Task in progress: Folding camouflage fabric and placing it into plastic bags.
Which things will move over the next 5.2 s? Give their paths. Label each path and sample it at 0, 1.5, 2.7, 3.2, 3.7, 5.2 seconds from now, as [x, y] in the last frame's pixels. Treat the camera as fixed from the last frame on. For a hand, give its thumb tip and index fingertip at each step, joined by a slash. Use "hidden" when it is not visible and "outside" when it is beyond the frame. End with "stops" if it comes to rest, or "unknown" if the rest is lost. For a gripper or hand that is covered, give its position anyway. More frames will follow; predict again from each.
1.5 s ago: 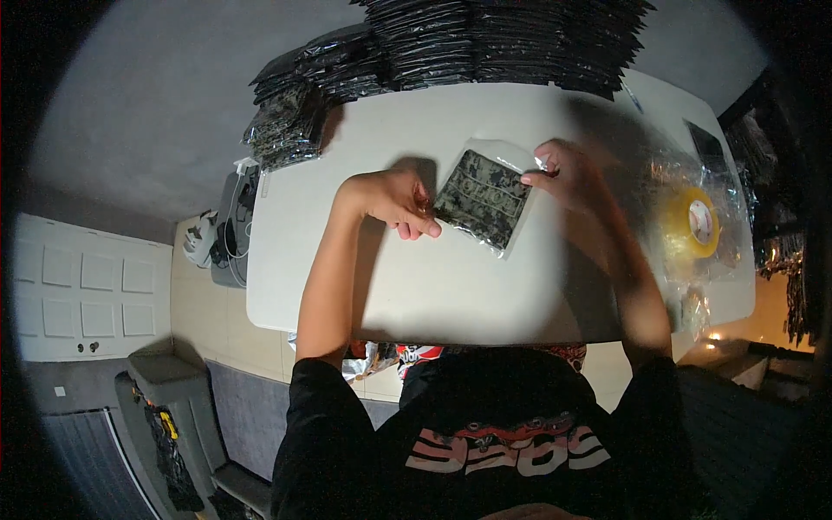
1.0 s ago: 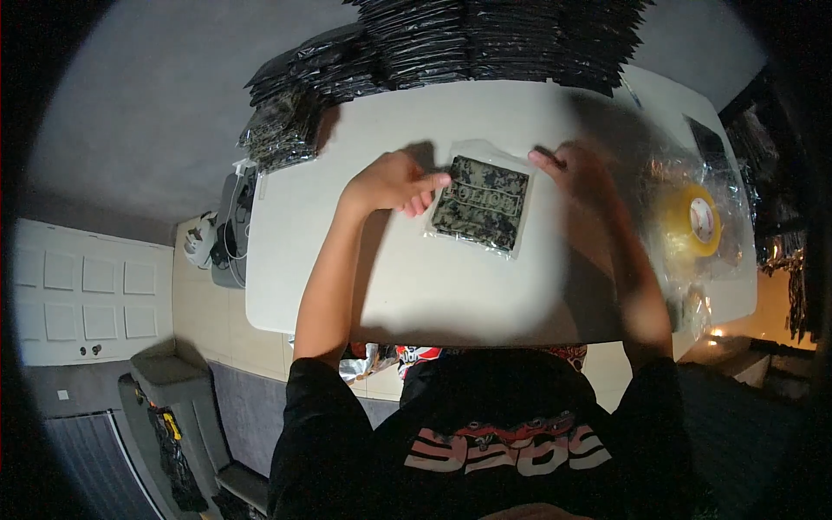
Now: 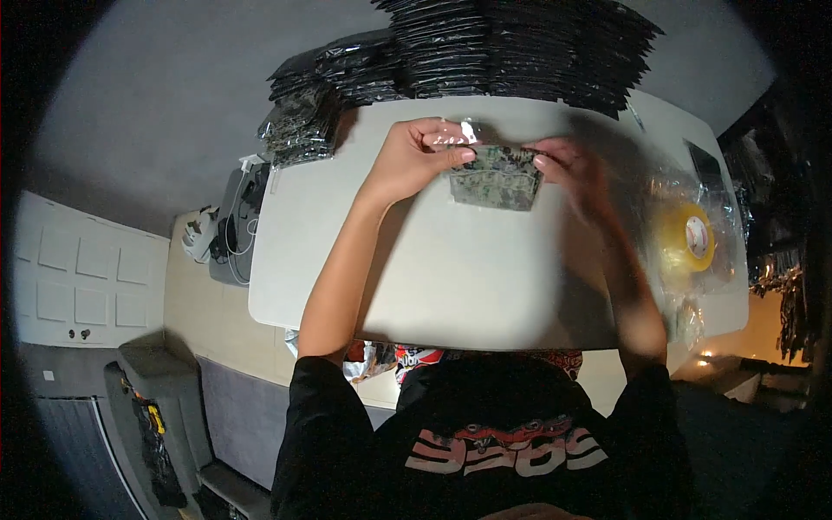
folded camouflage fabric in clear plastic bag: [495, 175] [486, 162] [494, 192] [491, 191] [489, 189] [483, 195]
left hand: [472, 160]/[471, 137] [451, 126]/[450, 123] [457, 220]/[454, 212] [457, 215]/[454, 211] [455, 219]/[436, 205] [475, 204]/[462, 160]
right hand: [533, 157]/[528, 151] [527, 133]/[528, 129] [537, 228]/[539, 225] [533, 220]/[541, 222] [529, 217]/[542, 215] [483, 211]/[482, 169]

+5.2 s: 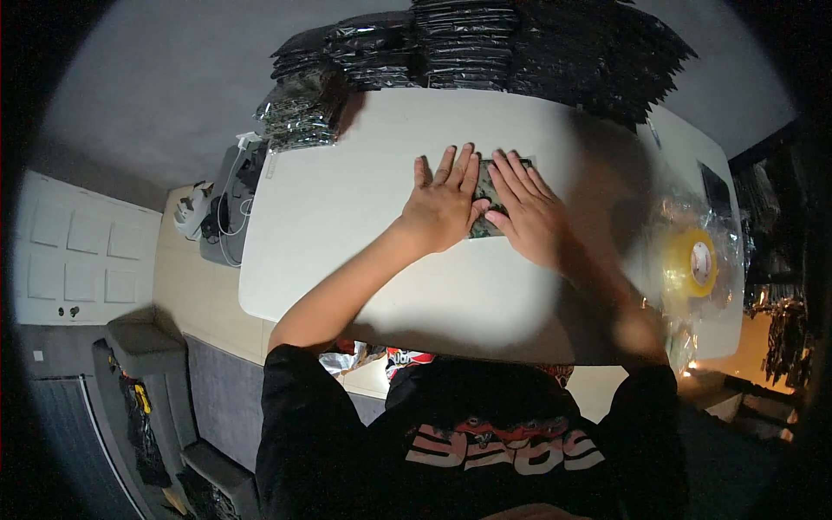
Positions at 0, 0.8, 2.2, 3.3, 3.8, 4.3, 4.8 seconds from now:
folded camouflage fabric in clear plastic bag: [491, 196] [500, 197] [483, 234] [473, 231] [481, 201] [485, 179] [435, 136]
left hand: [482, 204]/[472, 157] [484, 188]/[488, 152] [467, 197]/[457, 180] [443, 186]/[443, 182] [447, 146]/[459, 156] [443, 134]/[455, 147] [404, 110]/[409, 111]
right hand: [490, 213]/[493, 169] [515, 194]/[514, 171] [529, 200]/[529, 181] [483, 220]/[493, 178] [517, 185]/[510, 180] [531, 179]/[523, 180] [538, 170]/[525, 174]

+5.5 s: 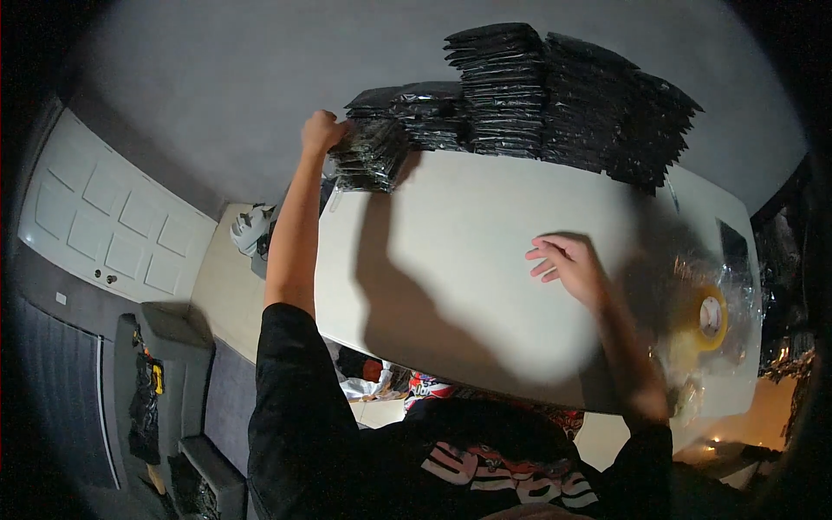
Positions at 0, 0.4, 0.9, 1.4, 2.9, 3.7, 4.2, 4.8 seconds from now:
folded camouflage fabric in clear plastic bag: [364, 136] [363, 145] [366, 150] [370, 150] stops
loose green camouflage fabric: hidden hidden hidden hidden hidden [358, 344] [311, 292] [527, 215]
left hand: [352, 120]/[338, 123] [387, 119]/[344, 124] [393, 130]/[350, 131] [397, 129]/[349, 129] [379, 339]/[377, 339] [355, 343]/[356, 352] [286, 344]/[282, 300] [477, 198]/[463, 195]
right hand: [544, 243]/[535, 244] [545, 244]/[534, 244] [542, 248]/[531, 246] [543, 252]/[533, 247] [573, 260]/[568, 241] [568, 267]/[568, 244] [549, 274]/[548, 253] [597, 241]/[592, 226]

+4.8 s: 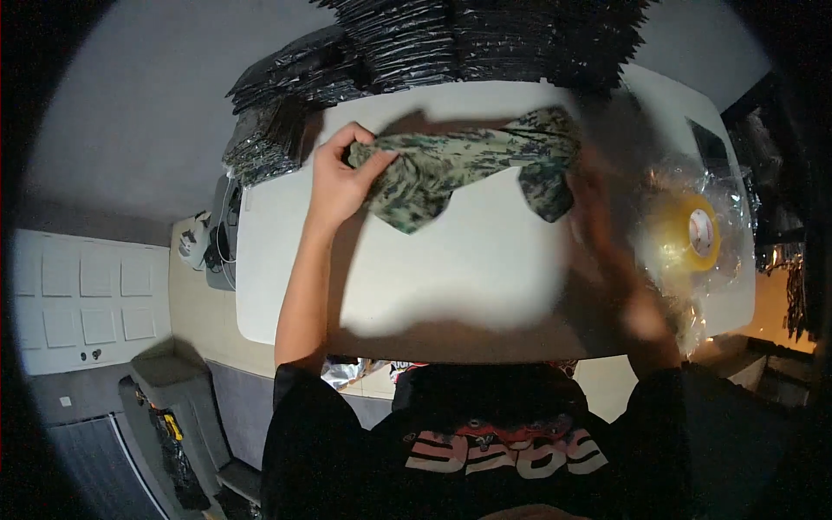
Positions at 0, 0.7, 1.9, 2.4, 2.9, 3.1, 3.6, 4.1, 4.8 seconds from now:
loose green camouflage fabric: [458, 156] [436, 133] [428, 114] [424, 181] [422, 181] [413, 178] [426, 130] [437, 154] [441, 165]
left hand: [384, 153]/[366, 154] [298, 144]/[286, 137] [251, 127]/[256, 118] [286, 136]/[296, 115] [322, 165]/[315, 132] [283, 132]/[277, 113] [236, 135]/[236, 124] [238, 135]/[255, 118] [285, 153]/[287, 155]
right hand: [559, 171]/[549, 152] [607, 137]/[604, 113] [625, 124]/[612, 122] [617, 147]/[607, 143] [527, 173]/[553, 180] [515, 195]/[543, 201] [613, 125]/[605, 117] [611, 120]/[602, 116] [592, 134]/[591, 114]

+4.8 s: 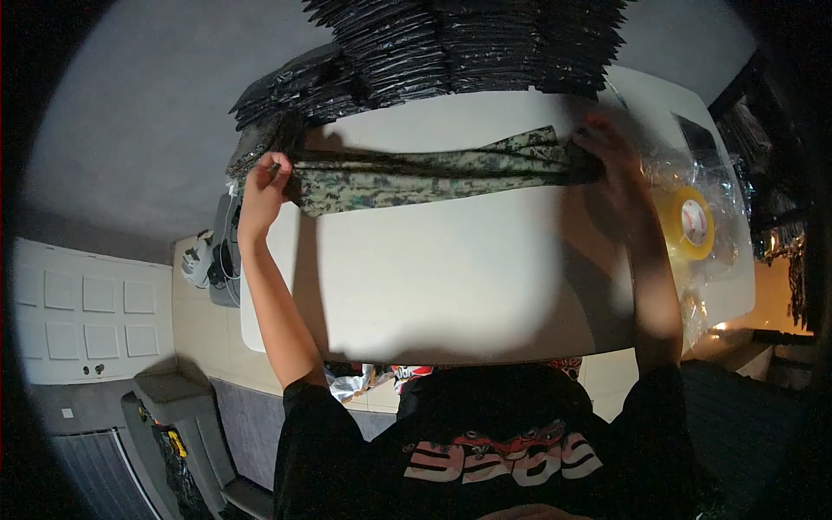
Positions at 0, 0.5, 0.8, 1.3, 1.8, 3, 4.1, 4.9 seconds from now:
loose green camouflage fabric: [435, 175] [434, 159] [436, 155] [435, 154] [432, 155] [450, 234] stops
left hand: [284, 168]/[286, 170] [258, 153]/[259, 137] [266, 155]/[264, 143] [263, 152]/[261, 141] [266, 152]/[258, 143] [318, 194]/[314, 191] [321, 293]/[308, 291] [302, 278]/[299, 266]
right hand: [581, 138]/[579, 119] [591, 130]/[588, 119] [593, 128]/[591, 117] [590, 131]/[592, 113] [587, 135]/[592, 125] [589, 171]/[589, 161] [596, 269]/[602, 267] [610, 270]/[612, 246]

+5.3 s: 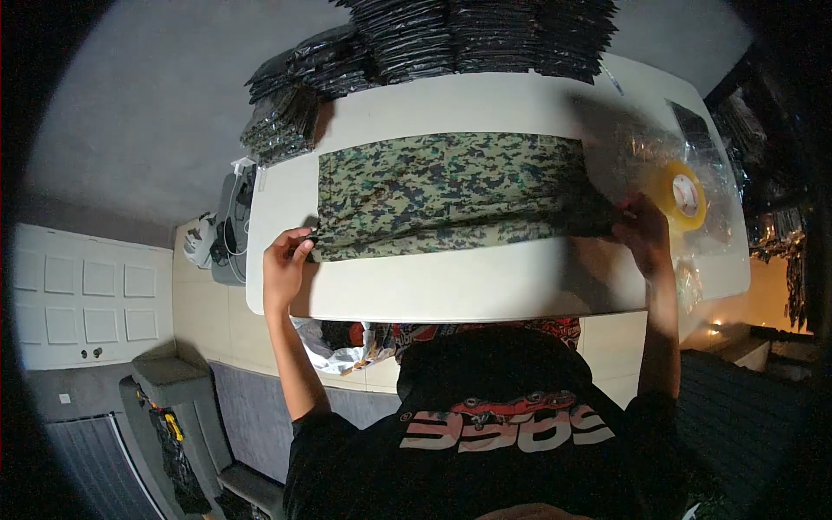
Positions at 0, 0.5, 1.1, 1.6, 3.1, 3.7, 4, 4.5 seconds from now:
left hand: [309, 241]/[308, 232] [327, 223]/[316, 196] [417, 181]/[390, 140] [382, 173]/[377, 145] [425, 256]/[411, 191] [448, 220]/[440, 171] [433, 224]/[420, 168] [376, 263]/[369, 239]
right hand: [613, 226]/[616, 200] [612, 209]/[611, 208] [498, 203]/[524, 152] [518, 183]/[537, 139] [520, 258]/[514, 194] [476, 211]/[464, 180] [530, 225]/[524, 181] [569, 271]/[570, 254]

